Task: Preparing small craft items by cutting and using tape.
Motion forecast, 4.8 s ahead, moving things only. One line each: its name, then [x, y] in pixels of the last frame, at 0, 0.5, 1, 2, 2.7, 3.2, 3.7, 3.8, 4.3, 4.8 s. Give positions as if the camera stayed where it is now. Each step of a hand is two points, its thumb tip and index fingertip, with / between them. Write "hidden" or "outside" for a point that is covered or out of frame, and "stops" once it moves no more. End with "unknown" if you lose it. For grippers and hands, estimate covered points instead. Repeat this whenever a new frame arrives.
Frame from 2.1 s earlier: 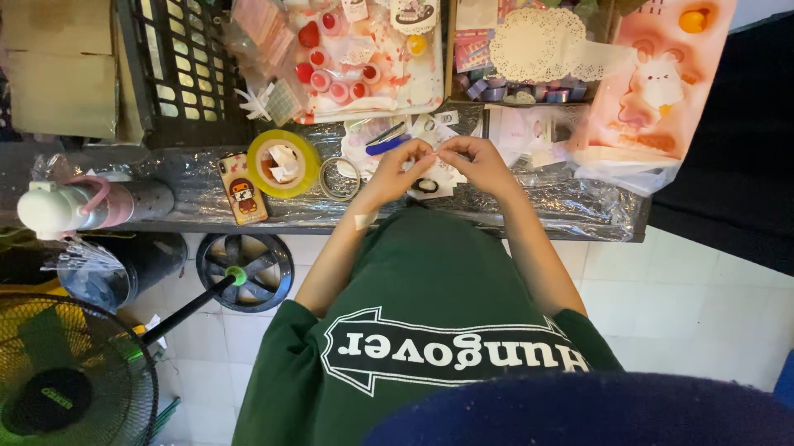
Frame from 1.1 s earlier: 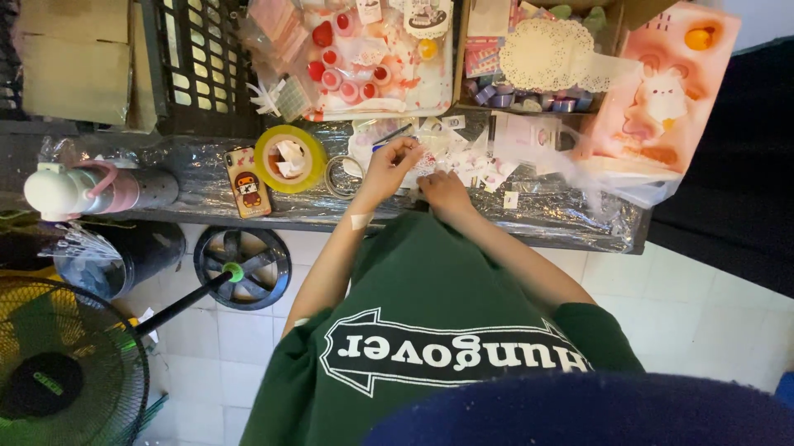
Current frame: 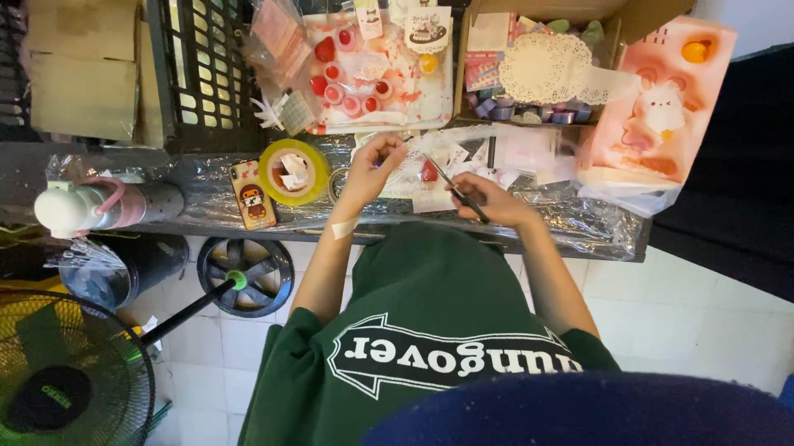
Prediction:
black-handled scissors: [455, 191] [437, 190] [436, 185] [437, 187] [435, 194] [437, 192] [434, 195] [433, 196] [431, 198] [467, 149]
long white lace ribbon: [509, 133] [505, 119] [504, 124] [503, 118] [518, 154] [519, 144] [519, 143] [522, 138] [513, 121] [530, 132]
left hand: [404, 152]/[402, 152] [405, 156]/[404, 156] [408, 159]/[407, 158] [409, 160]/[408, 161] [412, 167]/[417, 146] [413, 167]/[410, 170] [411, 172]/[408, 174] [416, 178]/[410, 180] [398, 169]/[398, 167] [359, 151]/[360, 148]
right hand: [456, 216]/[448, 190] [434, 215]/[429, 188] [433, 209]/[425, 188] [432, 212]/[428, 193] [445, 219]/[430, 205] [453, 218]/[433, 206] [437, 222]/[431, 209] [442, 224]/[425, 213] [433, 223]/[429, 215] [458, 176]/[478, 150]

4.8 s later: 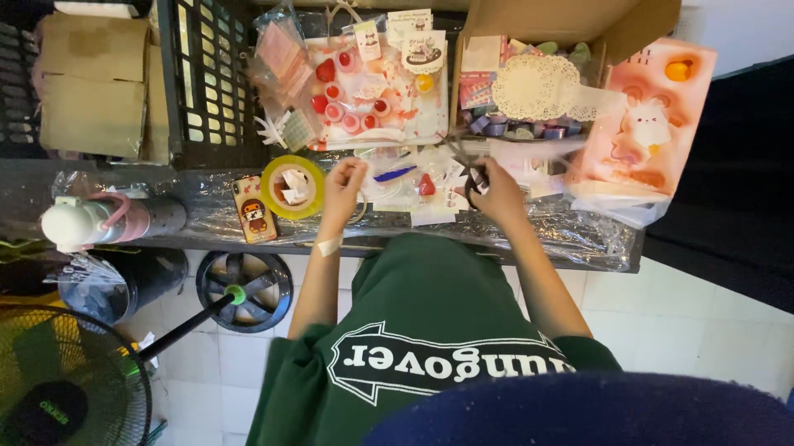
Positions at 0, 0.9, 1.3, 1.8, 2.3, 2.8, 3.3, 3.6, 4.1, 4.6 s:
black-handled scissors: [466, 165] [473, 192] stops
long white lace ribbon: [527, 149] [451, 140] [497, 109] [617, 43] [603, 44] [514, 102] [499, 119] [514, 89] [501, 99] [491, 111]
short white lace piece: [360, 167] [367, 148] [448, 156] [466, 139] [482, 138] [502, 132] [480, 130] [469, 126] [416, 158] [353, 175]
left hand: [362, 167]/[363, 164] [368, 147]/[369, 146] [454, 157]/[456, 153] [470, 142]/[468, 143] [488, 140]/[485, 141] [503, 134]/[503, 137] [482, 127]/[489, 127] [466, 126]/[470, 127] [419, 160]/[420, 161] [347, 173]/[353, 174]
right hand: [458, 191]/[477, 165] [434, 156]/[458, 120] [504, 110]/[501, 141] [558, 70]/[558, 67] [601, 50]/[605, 49] [527, 92]/[518, 94] [503, 129]/[507, 121] [520, 91]/[526, 84] [491, 126]/[490, 114] [459, 132]/[472, 113]

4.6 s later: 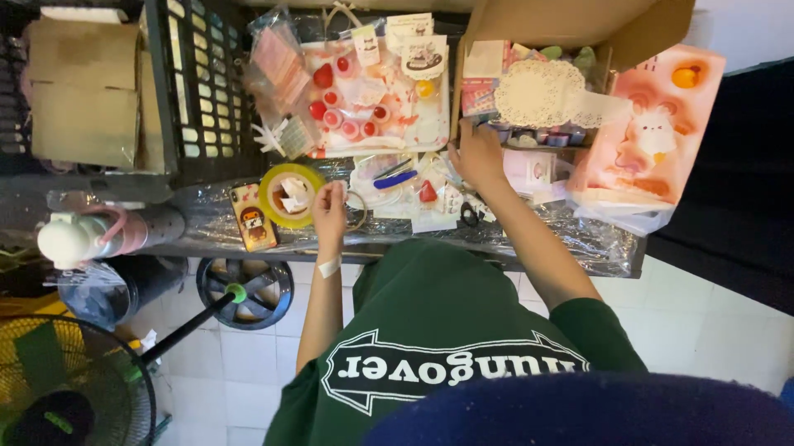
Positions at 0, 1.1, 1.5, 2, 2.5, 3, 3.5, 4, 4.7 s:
short white lace piece: [342, 187] [367, 203] [366, 187] [333, 181] [315, 205] [298, 196] [332, 193] [314, 198] [318, 207]
thin white tape roll: [347, 212] [342, 199] [346, 188] [347, 170] [337, 171] [343, 166] [342, 173] [336, 183] [342, 191]
left hand: [337, 185]/[342, 186] [339, 213]/[340, 209] [327, 216]/[324, 209] [289, 186]/[296, 180] [296, 176]/[302, 169] [276, 181]/[274, 161] [275, 191]/[275, 155] [280, 173]/[283, 157] [283, 202]/[279, 185]
right hand: [449, 145]/[462, 126] [366, 199]/[368, 197] [371, 184]/[372, 183] [336, 173]/[332, 172] [311, 205]/[308, 200] [310, 189]/[306, 181] [325, 178]/[323, 177] [315, 196]/[314, 190] [315, 206]/[315, 204]

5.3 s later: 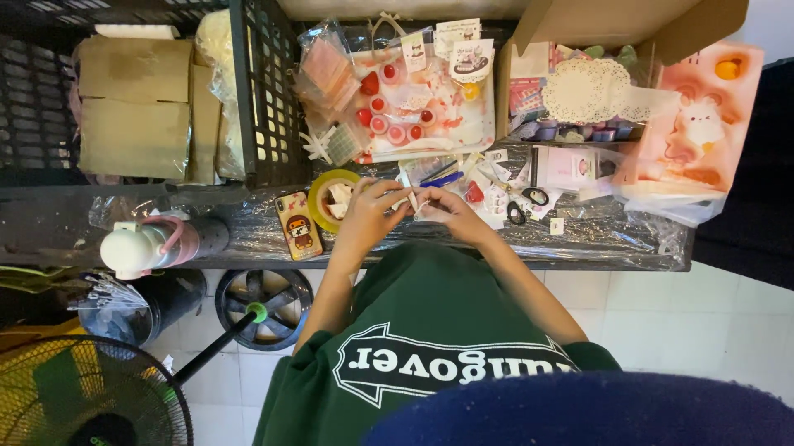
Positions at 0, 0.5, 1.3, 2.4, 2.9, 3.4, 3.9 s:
short white lace piece: [423, 209] [420, 216] [415, 198] [419, 195] [419, 192] stops
right hand: [421, 213]/[419, 210] [419, 215]/[416, 215] [417, 203]/[419, 199] [425, 191]/[427, 192] [427, 189]/[429, 189] [424, 185]/[428, 185] [431, 184]/[428, 182]

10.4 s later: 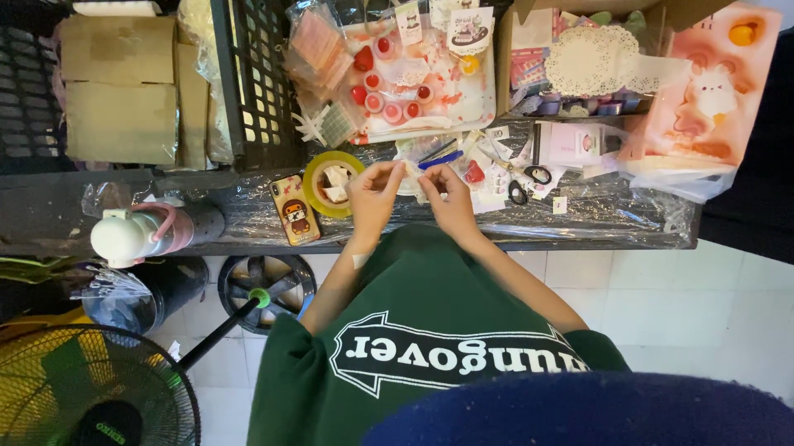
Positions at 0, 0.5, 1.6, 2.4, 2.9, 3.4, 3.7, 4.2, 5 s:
black-handled scissors: [515, 173] [515, 173] [515, 173] [515, 173] [515, 173] [515, 173] [515, 173] [516, 180] [469, 194]
short white lace piece: [412, 171] [409, 170] [406, 168] [407, 166] [401, 168] [375, 163] [371, 160] [377, 151] [394, 151]
left hand: [401, 167]/[400, 164] [398, 167]/[399, 164] [395, 161]/[396, 158] [397, 161]/[398, 157] [389, 158]/[390, 156] [380, 167]/[366, 154] [384, 168]/[381, 164] [388, 161]/[387, 154] [400, 160]/[400, 150]
right hand: [421, 180]/[424, 181] [415, 185]/[420, 172] [411, 186]/[418, 178] [408, 185]/[419, 177] [407, 189]/[414, 174] [399, 186]/[398, 171] [455, 160]/[454, 149] [534, 194]/[532, 169] [475, 212]/[467, 183]

